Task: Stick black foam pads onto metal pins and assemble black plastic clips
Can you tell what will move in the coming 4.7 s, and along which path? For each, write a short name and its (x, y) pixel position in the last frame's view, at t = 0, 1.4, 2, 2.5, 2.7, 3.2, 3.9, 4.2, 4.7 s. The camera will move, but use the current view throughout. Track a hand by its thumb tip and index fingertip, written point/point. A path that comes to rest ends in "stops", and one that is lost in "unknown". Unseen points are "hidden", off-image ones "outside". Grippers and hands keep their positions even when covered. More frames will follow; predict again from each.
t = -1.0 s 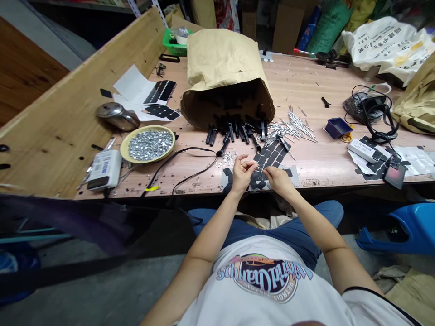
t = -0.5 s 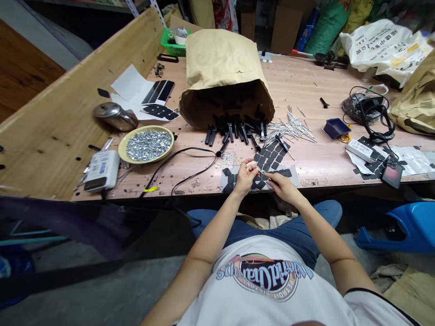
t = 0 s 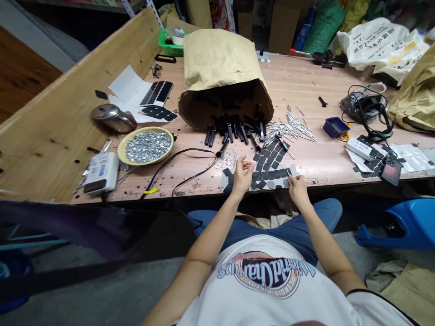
black plastic clip with metal pin: (281, 143) (282, 142) (282, 160) (271, 169) (270, 170) (258, 170) (261, 173) (261, 175) (270, 177)
left hand: (253, 164)/(247, 157) (228, 156)/(228, 155) (229, 153)/(233, 150) (234, 154)/(237, 154) (236, 154)/(237, 155) (249, 161)/(240, 158) (255, 167)/(247, 157) (258, 170)/(250, 158) (262, 173)/(255, 161)
right hand: (281, 184)/(276, 180) (288, 155)/(288, 160) (278, 162)/(270, 160) (268, 171)/(266, 173) (266, 170)/(263, 172) (256, 170)/(253, 172) (259, 173)/(261, 178) (260, 175)/(261, 180) (278, 182)/(272, 176)

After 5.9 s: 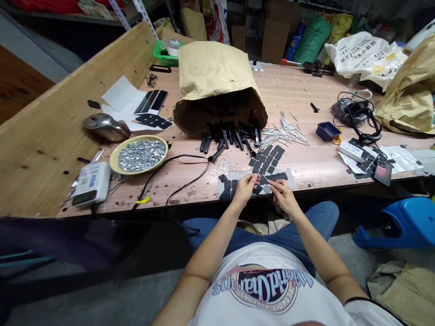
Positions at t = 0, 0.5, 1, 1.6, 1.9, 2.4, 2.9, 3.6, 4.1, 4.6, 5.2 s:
black plastic clip with metal pin: (268, 181) (258, 194) hidden hidden hidden hidden hidden hidden hidden hidden hidden
bunch of black plastic clips: hidden hidden hidden (228, 136) (247, 143) (252, 165) (253, 165) (231, 164) (243, 166) (255, 169) (248, 171)
left hand: (257, 174)/(258, 176) (257, 186)/(256, 190) (247, 160)/(246, 159) (235, 139)/(231, 134) (253, 142)/(249, 141) (261, 172)/(256, 166) (262, 174)/(257, 162) (246, 167)/(242, 164) unknown
right hand: (269, 188)/(263, 183) (261, 198)/(255, 194) (249, 154)/(252, 148) (256, 149)/(254, 143) (257, 143)/(259, 139) (251, 173)/(249, 155) (255, 167)/(254, 150) (259, 143)/(255, 141) (255, 161)/(252, 153) (257, 162)/(249, 157) (278, 142)/(275, 148)

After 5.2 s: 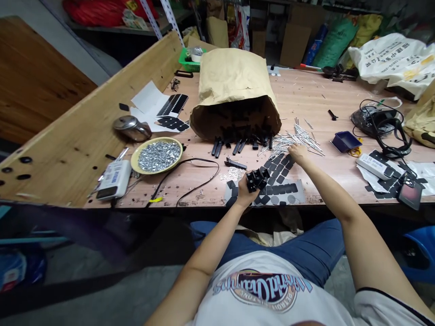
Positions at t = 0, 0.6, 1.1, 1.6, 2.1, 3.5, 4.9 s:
bunch of black plastic clips: (257, 179) (258, 191) (261, 194) (263, 195) (262, 192) (262, 178) (265, 190)
thin metal pin: hidden (280, 182) (276, 190) (270, 191) (270, 186) hidden hidden
thin metal pin: hidden hidden hidden hidden hidden (292, 165) (272, 188)
left hand: (262, 181)/(257, 175) (263, 188)/(260, 180) (267, 192)/(263, 183) (267, 193)/(265, 185) (266, 190)/(264, 183) (264, 183)/(260, 175) (268, 191)/(266, 182)
right hand: (291, 151)/(287, 156) (288, 186)/(289, 192) (281, 197)/(280, 204) (274, 193)/(273, 201) (274, 187)/(275, 195) (293, 165)/(292, 166) (274, 192)/(269, 192)

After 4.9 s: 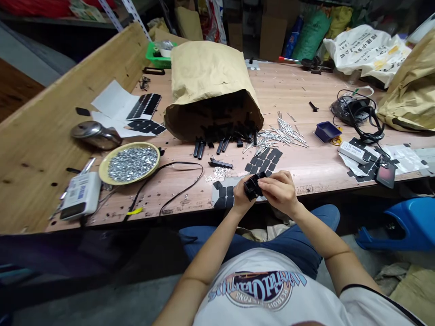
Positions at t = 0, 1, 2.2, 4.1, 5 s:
bunch of black plastic clips: (254, 186) (248, 182) (257, 187) (244, 181) (242, 178)
thin metal pin: hidden (278, 141) (251, 194) (251, 189) hidden
left hand: (257, 186)/(254, 178) (253, 180)/(246, 174) (259, 189)/(257, 179) (250, 178)/(241, 176) (248, 176)/(236, 172)
right hand: (261, 187)/(256, 187) (278, 148)/(275, 149) (259, 202)/(249, 206) (257, 195)/(248, 195) (247, 175)/(244, 156)

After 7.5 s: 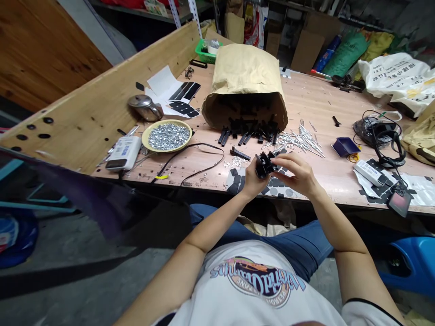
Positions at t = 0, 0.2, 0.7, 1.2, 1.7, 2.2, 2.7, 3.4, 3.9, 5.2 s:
bunch of black plastic clips: (265, 164) (265, 163) (262, 154) (287, 158) (282, 157) stops
black plastic clip with metal pin: hidden hidden hidden hidden (285, 168) (265, 174) (264, 176) (264, 177) (279, 177) (256, 225)
left hand: (273, 171)/(265, 165) (273, 169)/(264, 166) (271, 155)/(265, 152) (286, 148)/(278, 143) (247, 163)/(246, 163) (257, 169)/(251, 165) (256, 170)/(249, 167) (255, 168)/(249, 168) (231, 161)/(231, 160) (246, 210)/(244, 212)
right hand: (273, 174)/(267, 164) (274, 166)/(270, 161) (286, 158)/(279, 150) (293, 164)/(289, 164) (284, 167)/(287, 168) (262, 174)/(264, 177) (262, 177)/(263, 180) (263, 176)/(264, 179) (277, 177)/(275, 180) (255, 227)/(256, 230)

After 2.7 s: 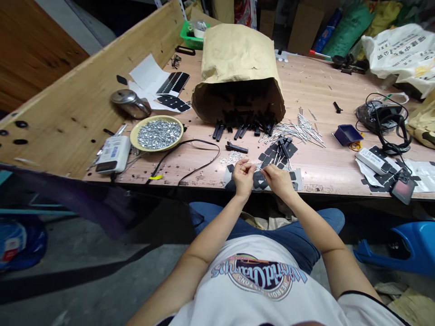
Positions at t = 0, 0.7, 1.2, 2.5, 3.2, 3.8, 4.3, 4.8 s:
black plastic clip with metal pin: (263, 169) (264, 170) (279, 169) (258, 218) (259, 217) (263, 175) (263, 177) (264, 181)
left hand: (254, 164)/(247, 161) (253, 162)/(248, 162) (228, 155)/(228, 155) (247, 204)/(245, 206) (241, 157)/(243, 158) (255, 170)/(249, 164) (257, 173)/(248, 164) (259, 175)/(254, 165)
right hand: (261, 171)/(263, 174) (262, 169)/(263, 173) (277, 170)/(275, 173) (257, 220)/(258, 222) (257, 218)/(256, 223) (261, 177)/(261, 179) (263, 179)/(263, 182) (260, 182)/(261, 185)

